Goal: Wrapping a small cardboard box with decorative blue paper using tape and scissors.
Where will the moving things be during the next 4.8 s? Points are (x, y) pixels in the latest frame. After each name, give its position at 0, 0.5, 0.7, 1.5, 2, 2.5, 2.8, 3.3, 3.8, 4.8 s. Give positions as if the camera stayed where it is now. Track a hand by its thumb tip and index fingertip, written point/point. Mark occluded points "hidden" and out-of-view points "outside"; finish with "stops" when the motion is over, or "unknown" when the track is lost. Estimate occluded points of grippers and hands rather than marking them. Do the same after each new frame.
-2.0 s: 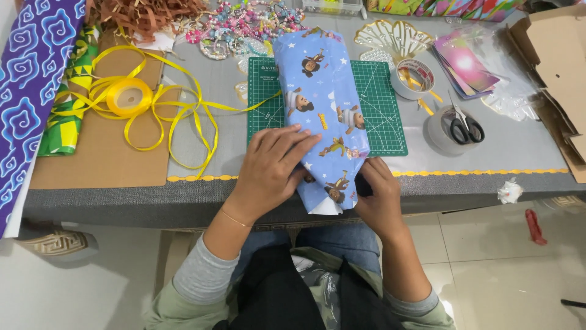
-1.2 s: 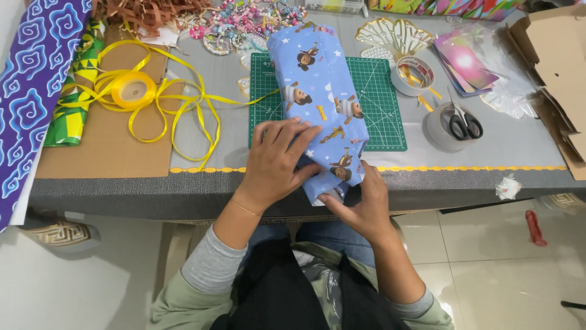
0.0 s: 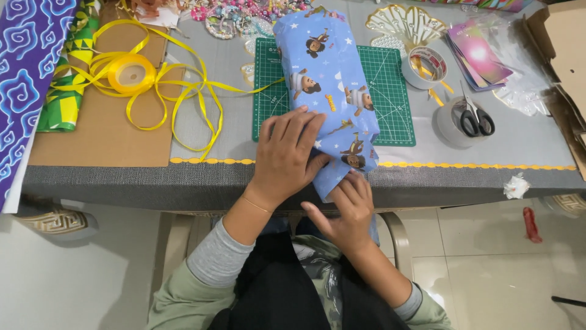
left hand: (339, 156)/(326, 115) (316, 159)/(318, 114) (316, 158)/(318, 115) (313, 156)/(318, 114) (311, 152)/(317, 115) (309, 151)/(330, 116) (310, 152)/(338, 118) (338, 173)/(335, 119) (336, 151)/(336, 116) (338, 148)/(329, 117)
right hand: (305, 195)/(322, 189) (333, 178)/(346, 180) (335, 174)/(355, 169) (349, 163)/(353, 171) (373, 178)/(366, 162) (361, 157)/(355, 164) (364, 154)/(356, 169) (340, 180)/(342, 168) (334, 167)/(348, 144) (336, 189)/(337, 185)

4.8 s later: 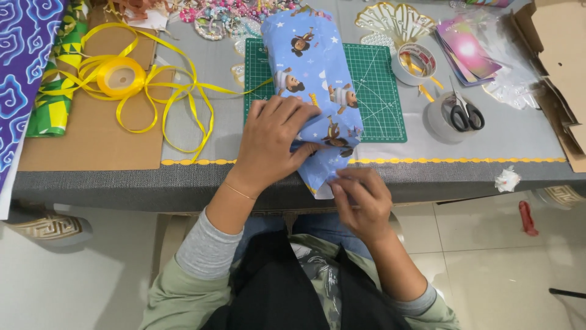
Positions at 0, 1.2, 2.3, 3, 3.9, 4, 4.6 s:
box wrapped in blue cartoon paper: (314, 92) (314, 91) (316, 91) (321, 97) (321, 101) (320, 101) (325, 100)
left hand: (329, 144)/(319, 113) (313, 156)/(319, 119) (325, 204)/(327, 180) (272, 190)/(269, 208) (329, 219)/(329, 168) (331, 215)/(329, 164) (324, 249)/(308, 199)
right hand: (328, 185)/(330, 181) (324, 167)/(332, 169) (351, 155)/(344, 139) (315, 178)/(322, 185) (322, 187)/(335, 193) (326, 190)/(338, 199) (331, 189)/(326, 176)

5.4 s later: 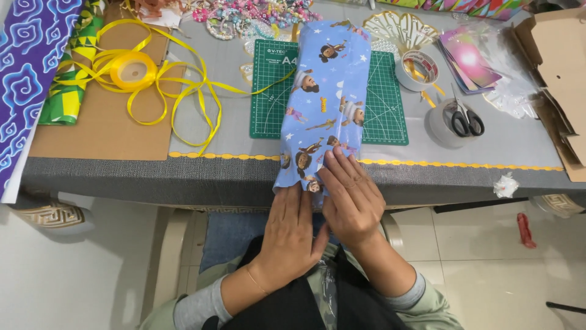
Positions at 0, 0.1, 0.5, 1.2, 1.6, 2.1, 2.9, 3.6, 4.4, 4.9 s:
box wrapped in blue cartoon paper: (327, 102) (327, 103) (330, 104) (340, 100) stops
left hand: (328, 224)/(311, 187) (328, 221)/(313, 186) (329, 209)/(323, 174) (339, 205)/(323, 184) (320, 231)/(315, 219) (297, 160)/(303, 155) (312, 131)/(327, 108) (321, 125)/(333, 118) (322, 130)/(326, 116) (321, 125)/(318, 122)
right hand: (330, 176)/(319, 170) (335, 176)/(322, 169) (326, 183)/(313, 175) (322, 154)/(329, 139) (328, 150)/(330, 142) (327, 158)/(331, 146) (338, 172)/(347, 162) (326, 167)/(338, 145) (324, 187)/(318, 182) (315, 190)/(292, 171)

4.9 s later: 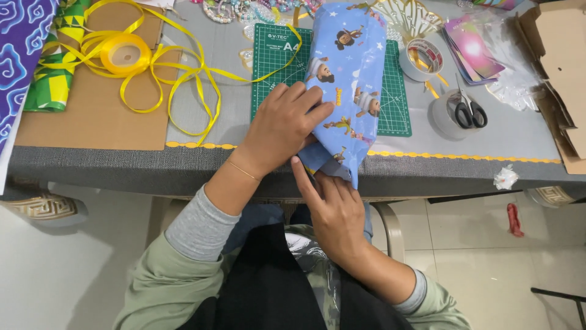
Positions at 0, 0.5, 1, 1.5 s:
left hand: (326, 114)/(323, 111) (323, 111)/(324, 112) (331, 121)/(326, 112) (307, 109)/(330, 106)
right hand: (319, 182)/(297, 162) (298, 184)/(293, 164) (307, 187)/(299, 167) (309, 202)/(292, 177)

